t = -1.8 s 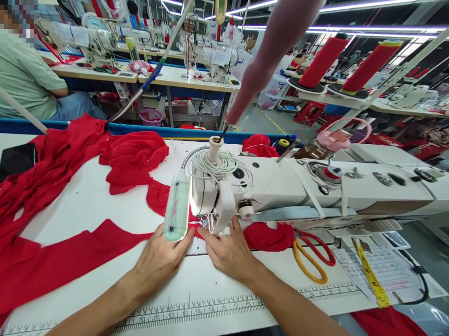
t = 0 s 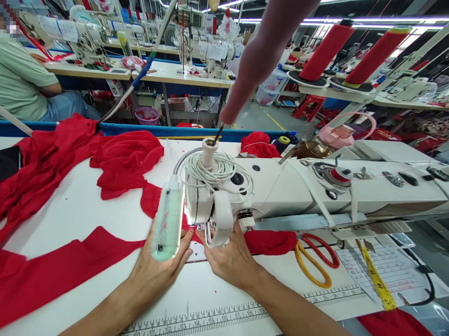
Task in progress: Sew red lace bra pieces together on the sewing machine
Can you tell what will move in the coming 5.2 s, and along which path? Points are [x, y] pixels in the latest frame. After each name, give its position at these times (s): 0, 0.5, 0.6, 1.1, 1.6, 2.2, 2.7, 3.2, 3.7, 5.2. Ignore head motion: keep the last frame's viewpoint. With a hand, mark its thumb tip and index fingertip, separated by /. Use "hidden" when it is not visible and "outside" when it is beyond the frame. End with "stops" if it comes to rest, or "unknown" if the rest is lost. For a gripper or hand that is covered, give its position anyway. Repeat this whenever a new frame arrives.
red lace bra piece: [191, 232] [190, 230] [190, 231] [186, 231] [186, 232] [185, 237] [182, 242] [182, 246] [176, 226] [189, 232]
left hand: [186, 248]/[193, 233] [186, 247]/[193, 234] [186, 246]/[194, 235] [171, 211]/[178, 211] [175, 227]/[182, 227] [172, 240]/[192, 236] [169, 246]/[192, 236] [175, 244]/[192, 242] [183, 242]/[196, 233] unknown
right hand: [208, 241]/[196, 229] [205, 241]/[196, 230] [205, 240]/[194, 229] [204, 241]/[195, 232] [203, 242]/[196, 236] [204, 241]/[198, 237] [203, 242]/[199, 241] [203, 242]/[199, 240] [212, 236]/[208, 238] [206, 238]/[200, 234]

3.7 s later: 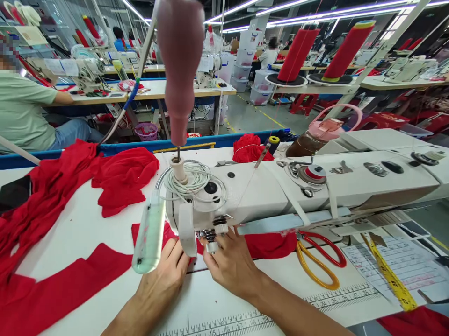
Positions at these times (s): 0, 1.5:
red lace bra piece: [172, 238] [186, 242]

